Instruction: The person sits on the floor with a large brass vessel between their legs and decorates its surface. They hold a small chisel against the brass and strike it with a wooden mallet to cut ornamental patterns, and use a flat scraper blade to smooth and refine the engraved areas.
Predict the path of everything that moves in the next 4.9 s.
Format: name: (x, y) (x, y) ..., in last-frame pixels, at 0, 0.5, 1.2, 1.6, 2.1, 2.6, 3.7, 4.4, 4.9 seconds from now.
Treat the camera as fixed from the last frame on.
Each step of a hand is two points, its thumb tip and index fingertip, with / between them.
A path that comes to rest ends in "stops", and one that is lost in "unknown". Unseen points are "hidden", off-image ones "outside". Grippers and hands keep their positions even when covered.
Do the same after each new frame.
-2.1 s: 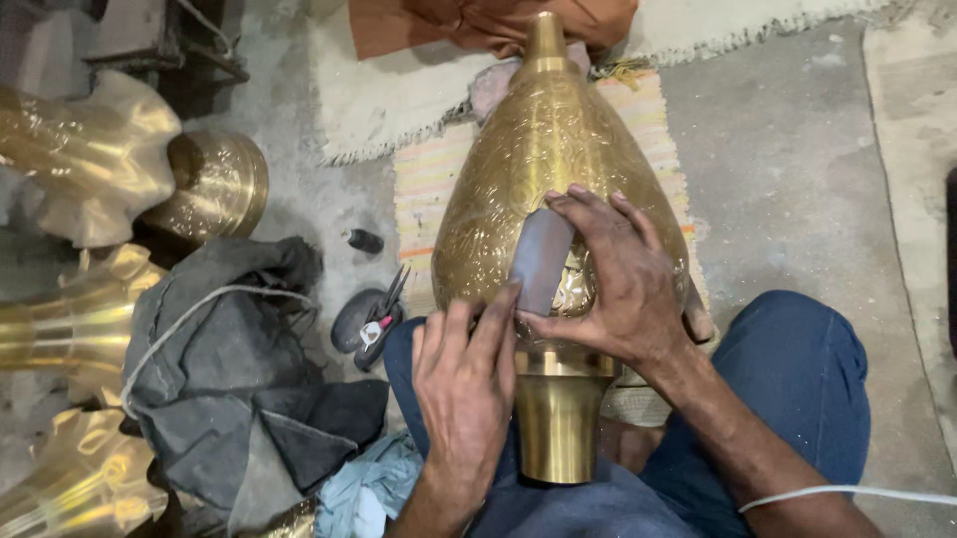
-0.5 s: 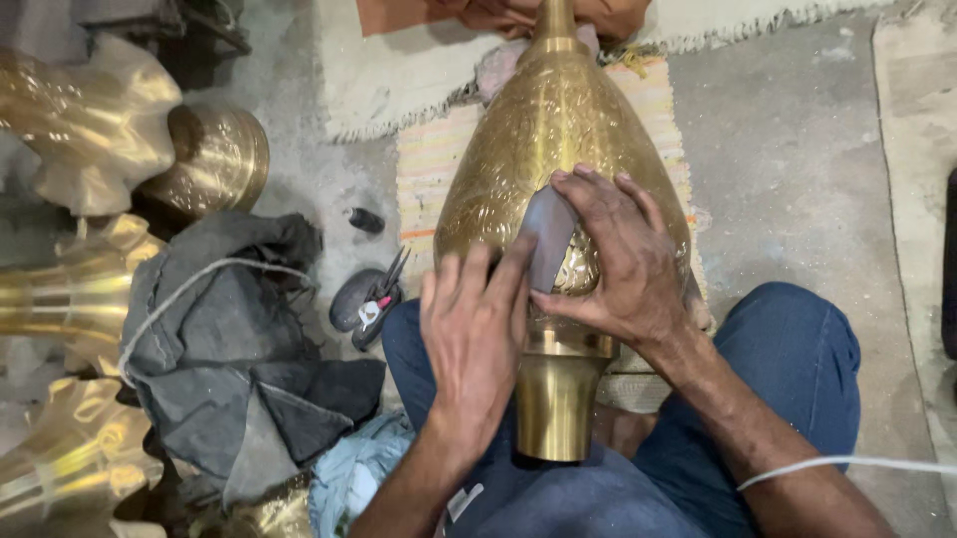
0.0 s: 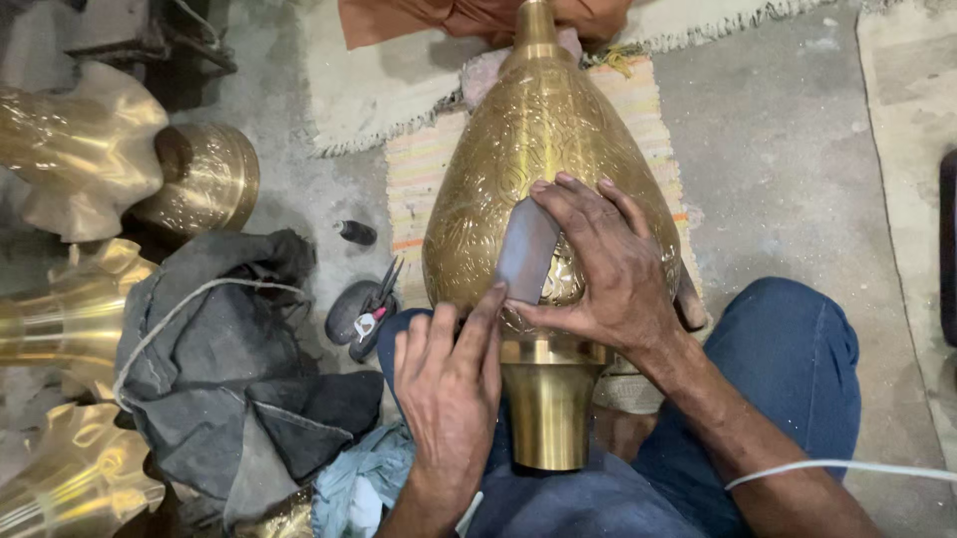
left hand: (499, 306)/(498, 262) (506, 296)/(508, 254) stops

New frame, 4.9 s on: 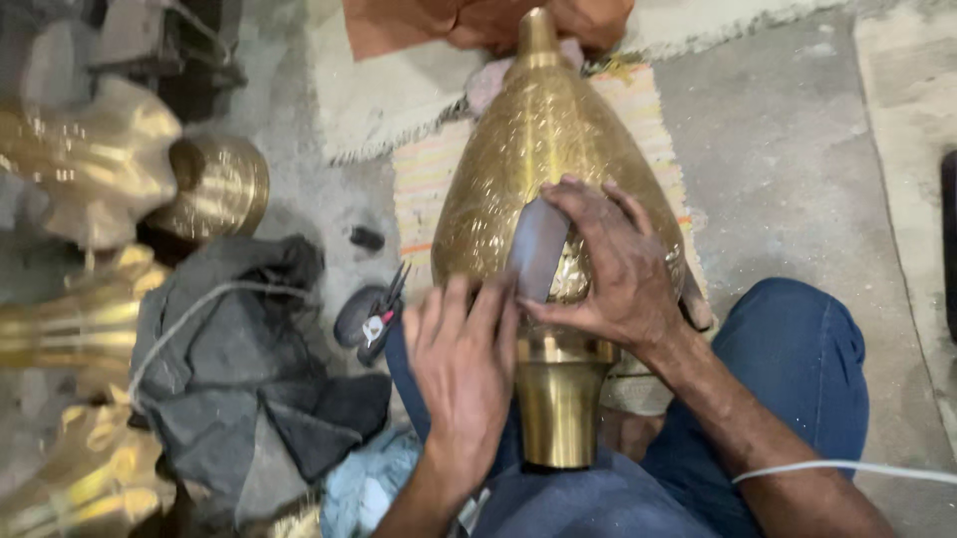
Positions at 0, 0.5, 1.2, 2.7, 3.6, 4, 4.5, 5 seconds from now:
left hand: (511, 290)/(506, 259) (519, 269)/(515, 238) (530, 246)/(519, 213) (511, 287)/(509, 247) (510, 284)/(513, 237) (517, 282)/(518, 235) (513, 275)/(518, 234) (515, 287)/(513, 243)

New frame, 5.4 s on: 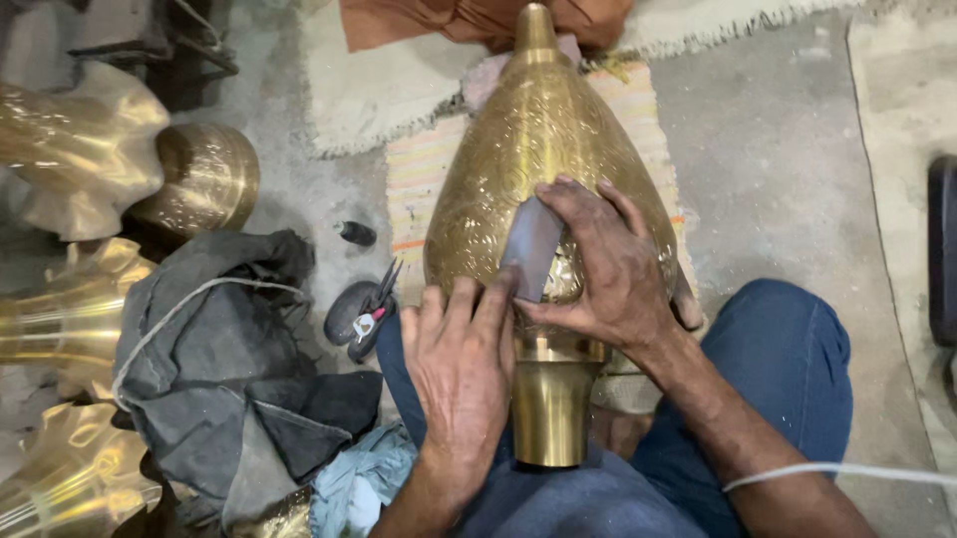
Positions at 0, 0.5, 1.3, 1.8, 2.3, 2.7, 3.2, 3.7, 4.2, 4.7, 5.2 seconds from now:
left hand: (511, 287)/(510, 245) (510, 284)/(515, 242) (509, 275)/(513, 231) (508, 284)/(510, 237) (507, 274)/(509, 237) (508, 271)/(508, 233) (506, 277)/(509, 236) (506, 276)/(503, 237) (507, 266)/(509, 227) (511, 263)/(508, 220) (508, 284)/(506, 243)

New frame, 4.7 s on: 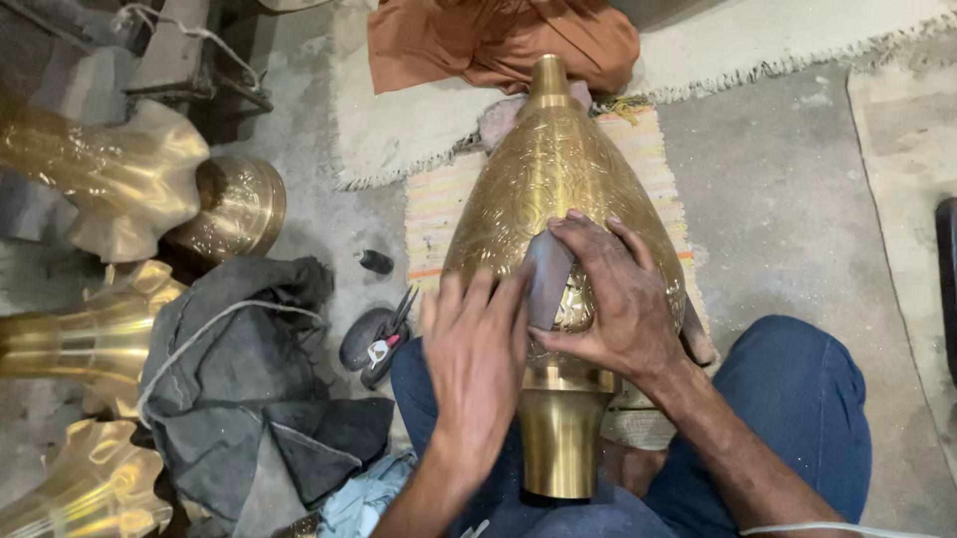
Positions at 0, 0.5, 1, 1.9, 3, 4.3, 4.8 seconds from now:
left hand: (525, 293)/(523, 253) (521, 313)/(521, 274) (524, 297)/(525, 262) (520, 312)/(522, 275) (524, 292)/(525, 255) (561, 395)/(576, 384) (551, 401)/(562, 384)
right hand: (531, 339)/(559, 226) (530, 336)/(559, 226) (537, 339)/(560, 227) (531, 335)/(558, 225) (532, 338)/(558, 224) (601, 385)/(583, 365) (581, 388)/(568, 374)

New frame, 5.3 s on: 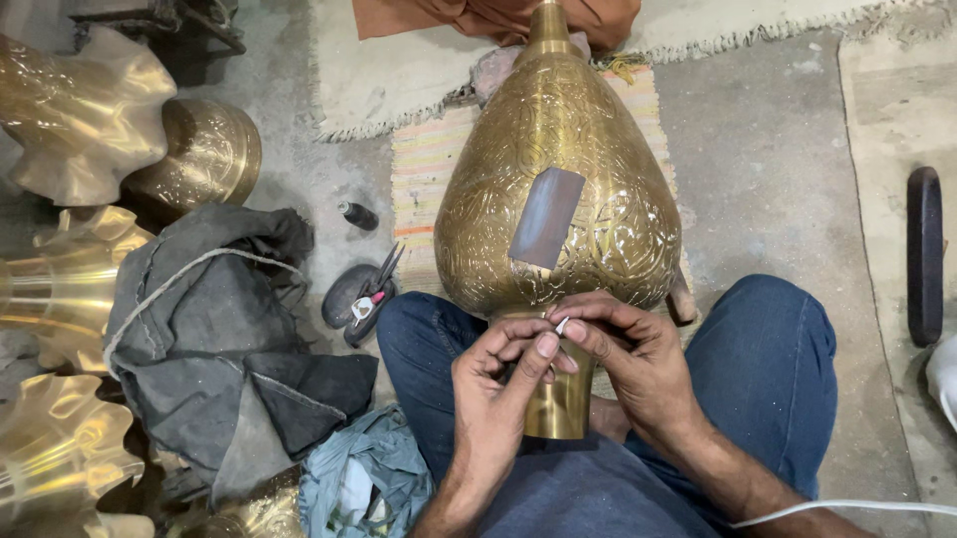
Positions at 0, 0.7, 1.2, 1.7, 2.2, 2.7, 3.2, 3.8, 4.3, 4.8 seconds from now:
small metal chisel: (552, 335) (553, 339) (554, 341) (554, 339) (553, 339) (546, 338) (543, 340) (542, 334) (539, 336) (489, 282)
left hand: (548, 342)/(555, 328) (548, 344)/(560, 332) (547, 343)/(562, 338) (546, 344)/(559, 337) (551, 348)/(557, 331) (551, 353)/(543, 334) (550, 353)/(540, 331) (544, 344)/(539, 326) (539, 347)/(530, 327) (498, 283)/(501, 263)
right hand: (574, 334)/(559, 319) (576, 338)/(564, 323) (578, 340)/(566, 326) (578, 340)/(564, 327) (576, 340)/(563, 324) (576, 340)/(563, 327) (573, 340)/(560, 323) (576, 334)/(564, 320) (571, 332)/(559, 318) (566, 280)/(590, 228)

